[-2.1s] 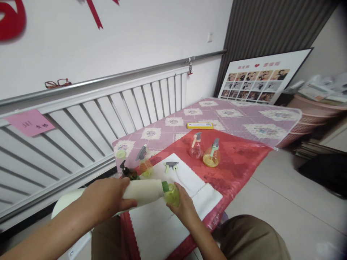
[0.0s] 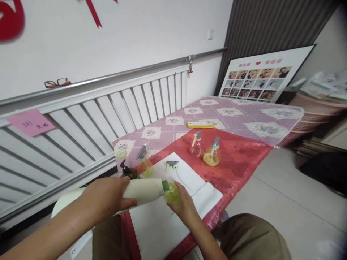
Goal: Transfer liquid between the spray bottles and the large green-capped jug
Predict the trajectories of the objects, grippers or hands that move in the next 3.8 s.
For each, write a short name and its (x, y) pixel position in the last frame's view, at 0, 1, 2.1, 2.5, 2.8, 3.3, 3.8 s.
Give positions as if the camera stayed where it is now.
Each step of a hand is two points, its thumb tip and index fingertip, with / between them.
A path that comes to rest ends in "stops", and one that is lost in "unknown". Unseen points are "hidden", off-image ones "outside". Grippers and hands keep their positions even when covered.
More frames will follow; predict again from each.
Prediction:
large pale green jug: (127, 193) (128, 193) (128, 193) (128, 193) (128, 193) (124, 198) (116, 201)
left hand: (134, 199)/(125, 192) (135, 199)/(125, 192) (134, 198)/(126, 192) (134, 199)/(127, 191) (134, 200)/(126, 192) (127, 202)/(125, 192) (103, 201)/(102, 195)

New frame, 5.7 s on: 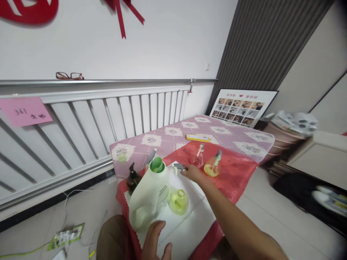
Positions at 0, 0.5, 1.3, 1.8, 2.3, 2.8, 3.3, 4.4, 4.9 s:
grey and green spray head: (179, 168) (204, 158) (189, 182) (188, 190) (192, 191) (189, 191) (188, 194) (188, 194) (184, 194)
left hand: (167, 239)/(166, 220) (183, 217)/(174, 194) (180, 219)/(173, 198) (180, 219)/(174, 198) (180, 219)/(174, 198) (180, 220)/(174, 198) (179, 220)/(174, 198) (185, 211)/(177, 191) (183, 203)/(179, 190)
right hand: (180, 170)/(183, 172) (200, 160)/(197, 159) (183, 185)/(181, 179) (183, 195)/(178, 187) (184, 195)/(181, 187) (184, 197)/(180, 191) (182, 198)/(178, 191) (186, 201)/(182, 196) (186, 200)/(184, 195)

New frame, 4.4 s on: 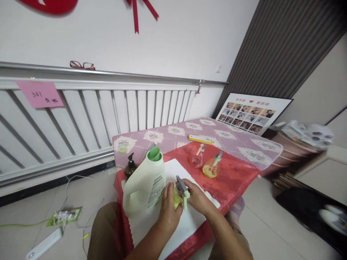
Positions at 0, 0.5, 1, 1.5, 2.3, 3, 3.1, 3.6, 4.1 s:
left hand: (177, 204)/(172, 184) (177, 196)/(175, 184) (179, 193)/(180, 192) (177, 193)/(178, 190) (177, 193)/(177, 187) (179, 191)/(177, 182) stops
right hand: (180, 194)/(176, 189) (180, 193)/(179, 188) (177, 192)/(179, 185) (180, 190)/(175, 183) (177, 189)/(182, 187) (180, 188)/(179, 182) (179, 188)/(179, 183) (180, 189)/(181, 181) (177, 188)/(181, 186)

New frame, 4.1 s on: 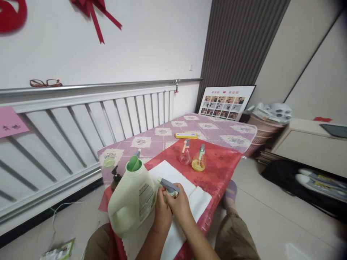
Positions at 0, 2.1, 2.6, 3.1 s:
yellow translucent spray bottle: (168, 199) (217, 172) (215, 173) (212, 172)
grey and green spray head: (169, 186) (220, 161) (217, 161) (215, 160)
right hand: (166, 191)/(169, 188) (212, 174)/(219, 164) (213, 173)/(224, 165) (194, 190)/(195, 181)

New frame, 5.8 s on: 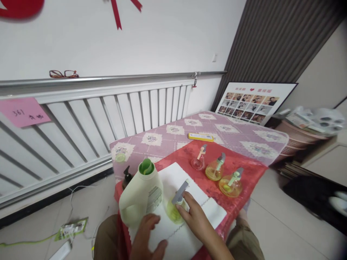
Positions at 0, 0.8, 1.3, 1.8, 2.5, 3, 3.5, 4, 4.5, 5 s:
grey and green spray head: (181, 195) (180, 197) (179, 196) (177, 200) (176, 203) (227, 181) (185, 185) (182, 190) stops
right hand: (178, 204)/(174, 193) (181, 210)/(177, 200) (179, 207)/(179, 199) (177, 207)/(177, 197) (178, 208)/(178, 197) (211, 185)/(209, 182) (191, 191)/(190, 188) (190, 196)/(189, 188) (179, 217)/(184, 191) (172, 216)/(175, 195)

